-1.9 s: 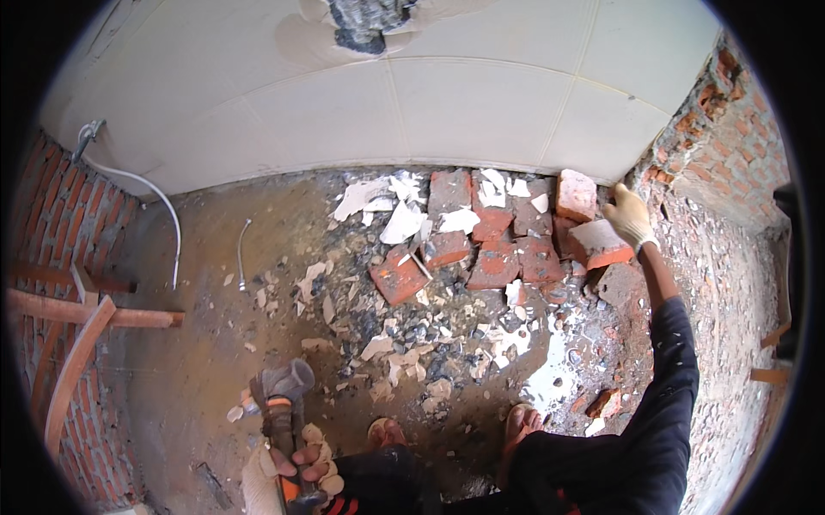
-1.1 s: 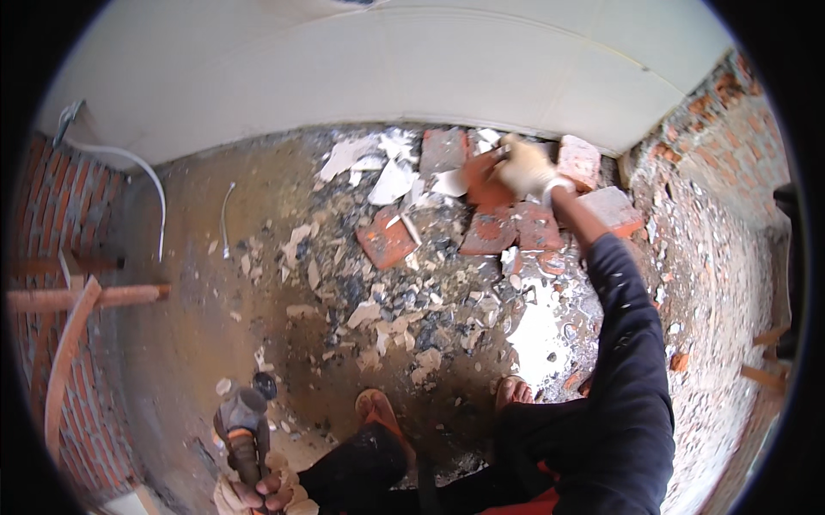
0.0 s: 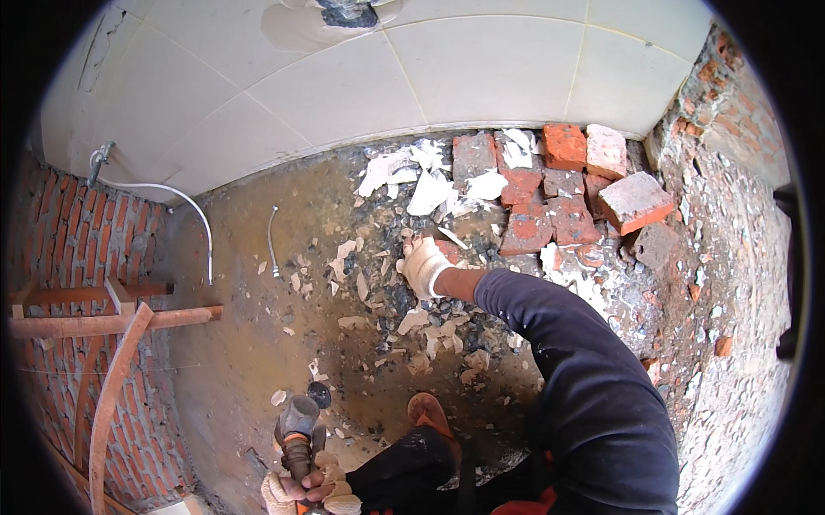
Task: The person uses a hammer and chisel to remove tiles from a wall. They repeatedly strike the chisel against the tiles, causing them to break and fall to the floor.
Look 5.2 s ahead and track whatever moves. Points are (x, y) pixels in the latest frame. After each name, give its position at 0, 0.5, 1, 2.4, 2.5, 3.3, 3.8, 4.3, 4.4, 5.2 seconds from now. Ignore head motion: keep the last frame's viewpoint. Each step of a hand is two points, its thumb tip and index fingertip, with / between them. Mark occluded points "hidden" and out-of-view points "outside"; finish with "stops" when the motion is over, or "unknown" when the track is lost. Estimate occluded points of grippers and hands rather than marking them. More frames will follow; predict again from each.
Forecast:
sledge hammer with orange and black handle: (298, 451) (302, 446) (322, 443) (649, 148) (669, 147) hidden hidden hidden hidden outside
steel chisel: hidden hidden hidden (494, 146) (484, 141) outside (416, 15) (425, 3) (423, 4) outside
flat red brick piece with gray mortar: (434, 255) (455, 289) (574, 181) (567, 181) stops
left hand: (296, 483)/(303, 485) (294, 473)/(298, 467) (292, 456)/(321, 462) (521, 134)/(529, 154) (496, 126)/(509, 144) outside (404, 2)/outside outside outside outside
right hand: (420, 288)/(408, 263) (462, 297)/(449, 254) (551, 208)/(546, 188) (630, 270)/(645, 240) (638, 255)/(660, 232) unknown

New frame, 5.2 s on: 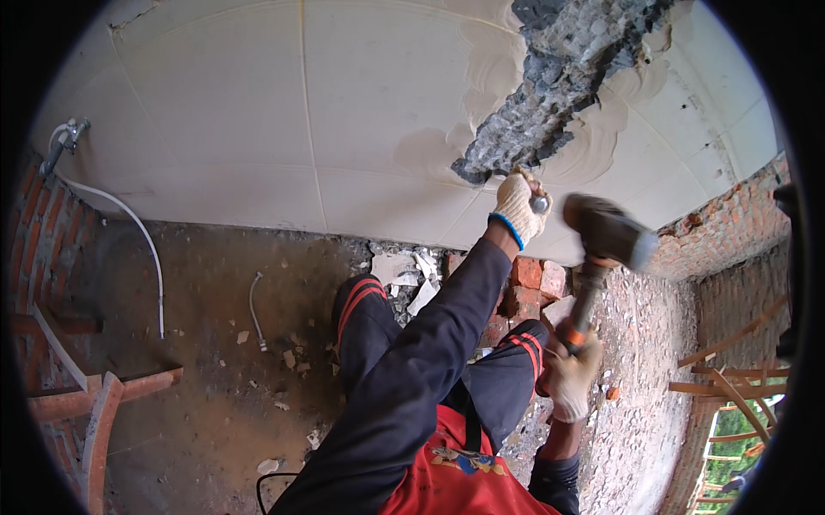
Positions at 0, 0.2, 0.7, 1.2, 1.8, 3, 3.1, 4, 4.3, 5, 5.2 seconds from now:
sledge hammer with orange and black handle: (589, 283) (709, 380) (599, 267) (571, 245) (709, 280) (732, 289) (769, 343) (531, 382) (529, 389) (555, 376) (649, 367)
steel chisel: (531, 192) (537, 185) (540, 181) (537, 174) (556, 165) (548, 170) (548, 171) (484, 251) (529, 204) (556, 185) (556, 177)
left hand: (526, 175)/(521, 179) (532, 171)/(526, 169) (524, 157)/(523, 162) (536, 150)/(551, 156) (534, 149)/(540, 148) (526, 149)/(534, 153) (532, 154)/(533, 155) (487, 236)/(500, 256) (531, 188)/(542, 201) (549, 162)/(554, 168) (552, 157)/(551, 160)
right hand: (549, 340)/(555, 332) (647, 341)/(658, 333) (567, 316)/(572, 308) (556, 289)/(556, 286) (640, 272)/(648, 257) (684, 306)/(691, 286) (719, 305)/(733, 291) (511, 415)/(512, 410) (508, 421)/(509, 416) (526, 404)/(529, 404) (603, 373)/(602, 376)

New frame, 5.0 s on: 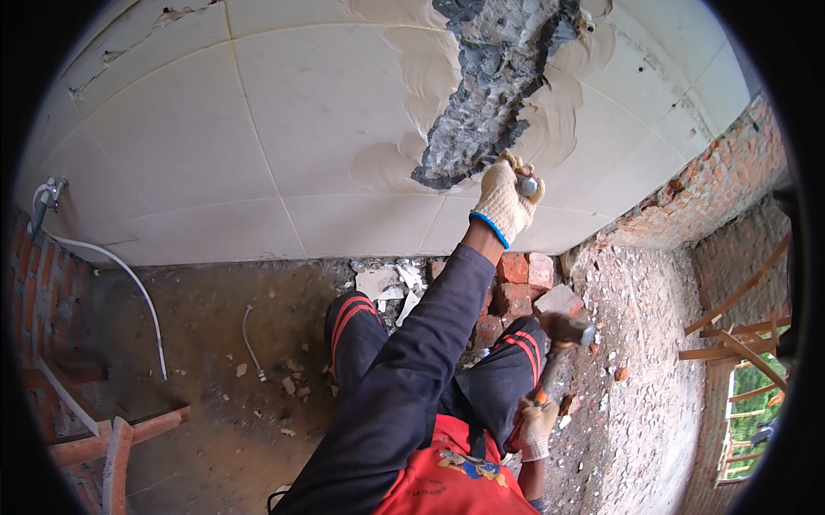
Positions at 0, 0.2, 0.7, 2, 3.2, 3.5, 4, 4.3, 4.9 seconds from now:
sledge hammer with orange and black handle: (552, 370) (643, 349) (576, 255) (590, 204) (788, 319) (586, 215) hidden (611, 204) (614, 193)
steel chisel: (520, 176) (518, 169) (523, 171) (536, 143) (538, 141) (534, 147) (538, 139) stops
left hand: (509, 155)/(513, 160) (511, 149)/(509, 153) (519, 154)/(516, 158) (518, 116)/(520, 123) (517, 128)/(519, 131) (515, 120)/(524, 107) (517, 125)/(522, 129) (523, 118)/(528, 113) (517, 120)/(525, 115)
right hand: (525, 401)/(529, 401) (594, 363)/(595, 365) (553, 310)/(553, 305) (583, 265)/(584, 264) (749, 276)/(752, 256) (572, 268)/(574, 261) (735, 261)/(737, 253) (600, 268)/(601, 258) (620, 243)/(618, 246)

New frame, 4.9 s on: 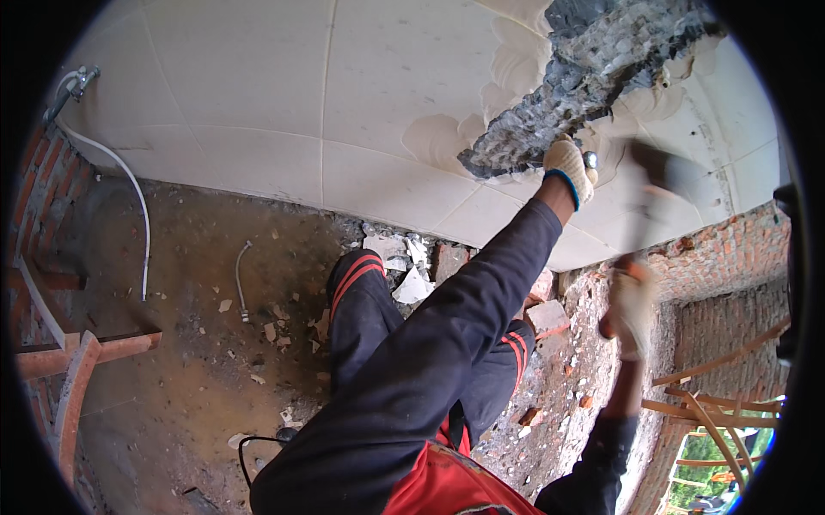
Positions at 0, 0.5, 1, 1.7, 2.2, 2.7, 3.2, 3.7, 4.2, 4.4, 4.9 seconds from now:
sledge hammer with orange and black handle: (642, 229) (775, 348) (678, 251) (615, 234) (637, 252) (658, 270) (561, 381) (588, 376) (683, 382) (578, 269) (736, 382)
steel chisel: (581, 154) (583, 156) (585, 160) (578, 159) (583, 156) (569, 170) (521, 211) (539, 198) (555, 188) (557, 193) (566, 174)
left hand: (568, 137)/(577, 134) (567, 140)/(572, 141) (569, 142)/(575, 144) (574, 132)/(582, 129) (575, 146)/(576, 147) (555, 157)/(557, 156) (531, 201)/(534, 208) (543, 181)/(543, 191) (550, 171)/(550, 175) (555, 170)/(556, 173) (556, 157)/(559, 158)
right hand: (635, 274)/(633, 276) (765, 323)/(770, 311) (653, 310)/(653, 289) (596, 279)/(597, 271) unknown

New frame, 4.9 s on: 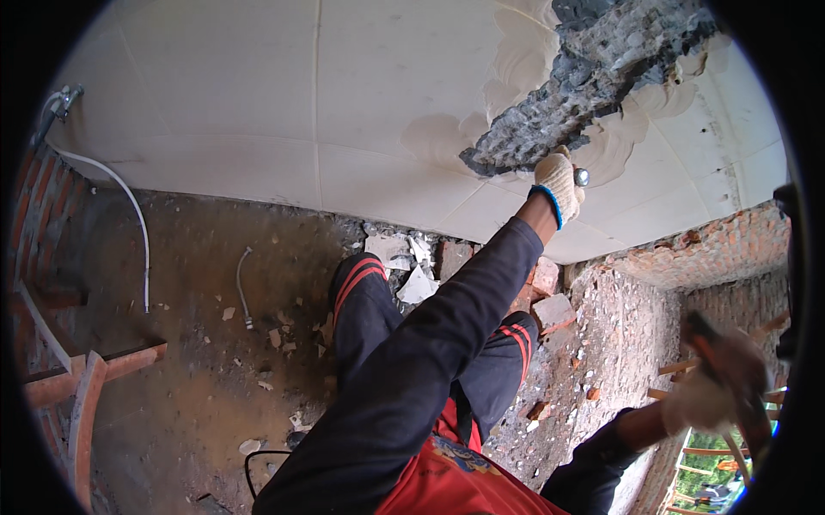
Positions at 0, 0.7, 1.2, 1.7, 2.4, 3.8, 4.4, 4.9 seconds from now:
sledge hammer with orange and black handle: (741, 393) (742, 403) (730, 300) (597, 255) (677, 288) (764, 378) (753, 358) (612, 249)
left hand: (562, 152)/(565, 153) (560, 155)/(562, 161) (556, 152)/(559, 160) (562, 153)/(566, 160) (558, 147)/(562, 162) (564, 153)/(567, 160) (560, 142)/(567, 148) (563, 134)/(573, 138)
right hand: (733, 358)/(735, 349) (738, 379)/(749, 366) (678, 346)/(685, 329) (586, 297)/(586, 298) (628, 302)/(629, 296) (762, 351)/(764, 340) (731, 352)/(729, 331) (595, 301)/(595, 295)

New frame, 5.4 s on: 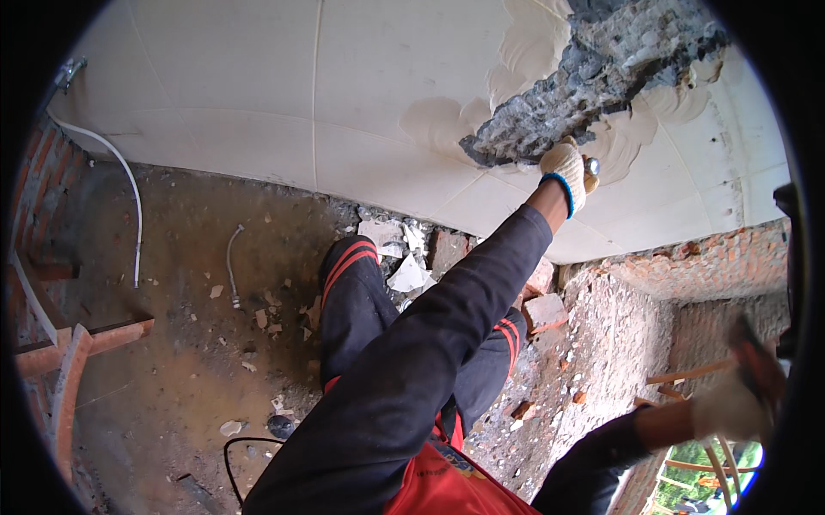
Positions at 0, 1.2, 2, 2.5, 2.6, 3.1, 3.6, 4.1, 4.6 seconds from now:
sledge hammer with orange and black handle: hidden (703, 286) (743, 323) (623, 240) (645, 249) (735, 351) (752, 406) (641, 246) (751, 369)

